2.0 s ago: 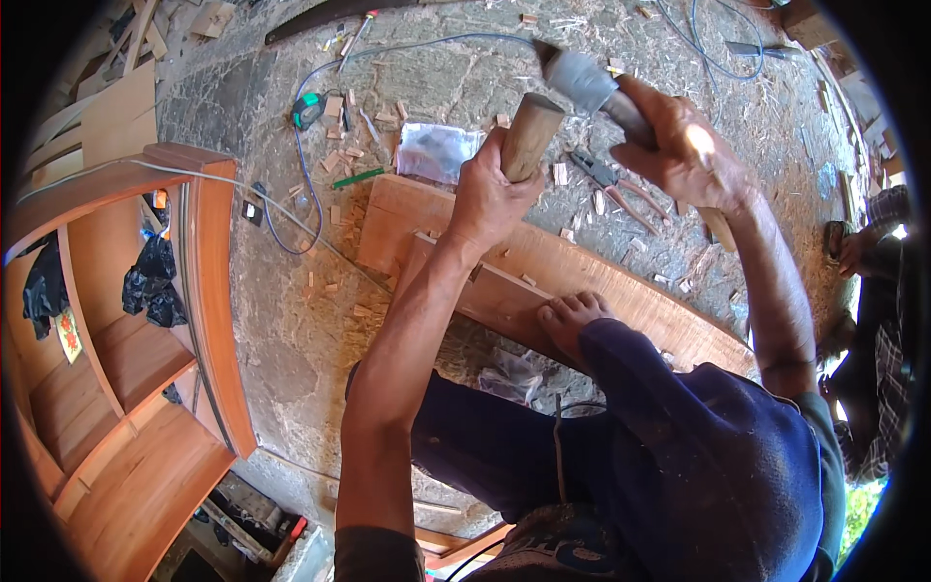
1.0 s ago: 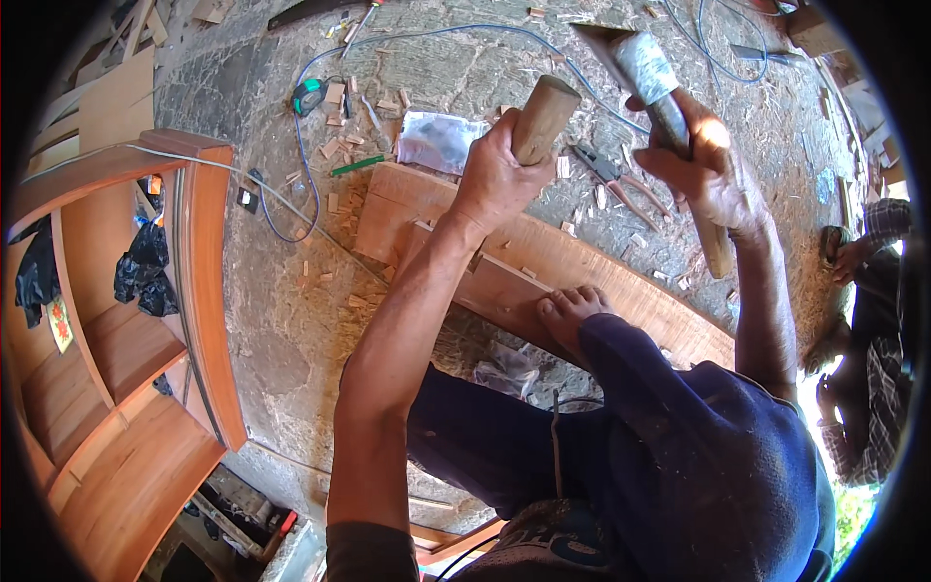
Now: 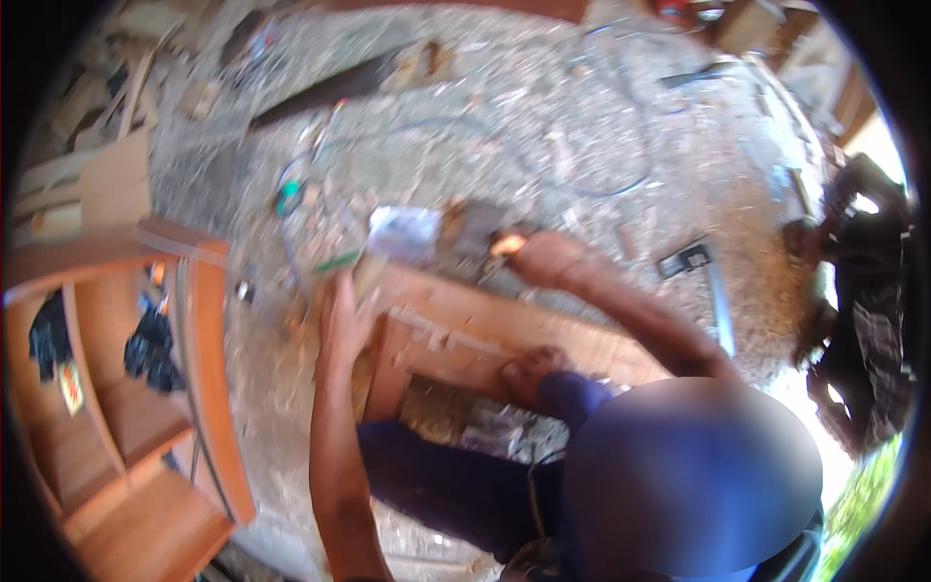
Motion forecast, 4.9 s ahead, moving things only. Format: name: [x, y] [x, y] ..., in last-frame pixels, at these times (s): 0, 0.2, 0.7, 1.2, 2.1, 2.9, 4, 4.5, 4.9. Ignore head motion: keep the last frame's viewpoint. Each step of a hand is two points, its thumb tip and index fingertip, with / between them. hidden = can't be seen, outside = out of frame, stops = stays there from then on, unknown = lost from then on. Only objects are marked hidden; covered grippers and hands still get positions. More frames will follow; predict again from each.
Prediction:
wooden-handled chisel: [361, 284] [356, 312] [355, 327] [353, 327] [384, 338] [367, 329] stops
hatchet with wooden handle: [498, 244] [486, 265] [512, 266] stops
black metal lock plate: [695, 256] [695, 256] [695, 256] [695, 256] [704, 255] [427, 336] [439, 342] stops
left hand: [375, 286]/[350, 267] [377, 309]/[349, 294] [373, 332]/[342, 315] [368, 343]/[330, 324] [403, 347]/[373, 334] [426, 360]/[416, 342] [455, 359]/[426, 346] [464, 352]/[418, 328] [462, 360]/[418, 330]
right hand: [517, 265]/[511, 253] [486, 314]/[469, 296] [566, 209]/[562, 188] [646, 371]/[647, 366] [703, 253]/[707, 252] [456, 328]/[450, 322] [438, 320]/[437, 309] [476, 339]/[462, 322] [483, 352]/[448, 337]

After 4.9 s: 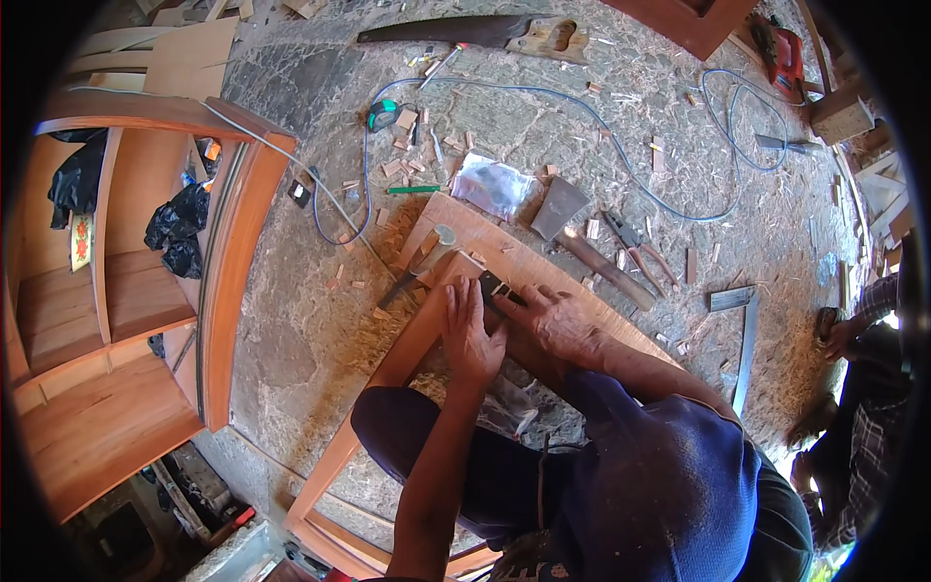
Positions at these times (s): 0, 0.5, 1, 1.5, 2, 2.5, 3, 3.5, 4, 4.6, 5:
left hand: [504, 324]/[473, 280] [504, 325]/[474, 282] [510, 321]/[475, 281] [504, 323]/[473, 282] [512, 318]/[475, 274] [507, 322]/[468, 284] [506, 322]/[472, 282] [505, 322]/[470, 284] [513, 317]/[476, 280] [515, 315]/[478, 279] [504, 301]/[457, 280]
right hand: [529, 323]/[500, 297] [527, 322]/[503, 300] [542, 311]/[510, 293] [516, 330]/[490, 309] [583, 359]/[586, 320] [517, 313]/[507, 285] [515, 310]/[502, 284] [514, 315]/[506, 293] [522, 309]/[513, 294] [526, 308]/[520, 297] [558, 258]/[555, 248]

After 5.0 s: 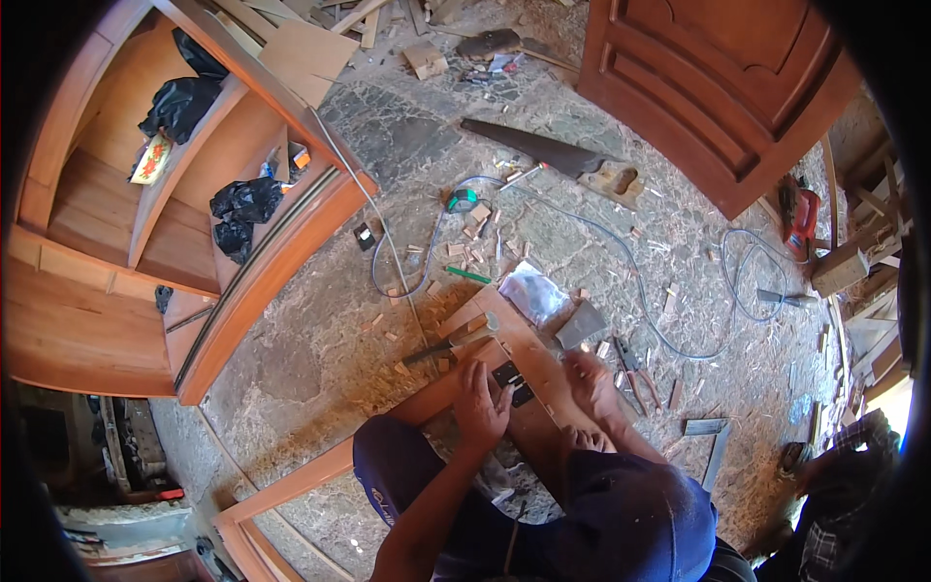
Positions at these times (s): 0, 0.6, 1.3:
left hand: [516, 388]/[483, 360] [545, 418]/[479, 371] [563, 446]/[507, 408]
right hand: [571, 365]/[570, 356] [539, 250]/[523, 231] [551, 262]/[529, 249]

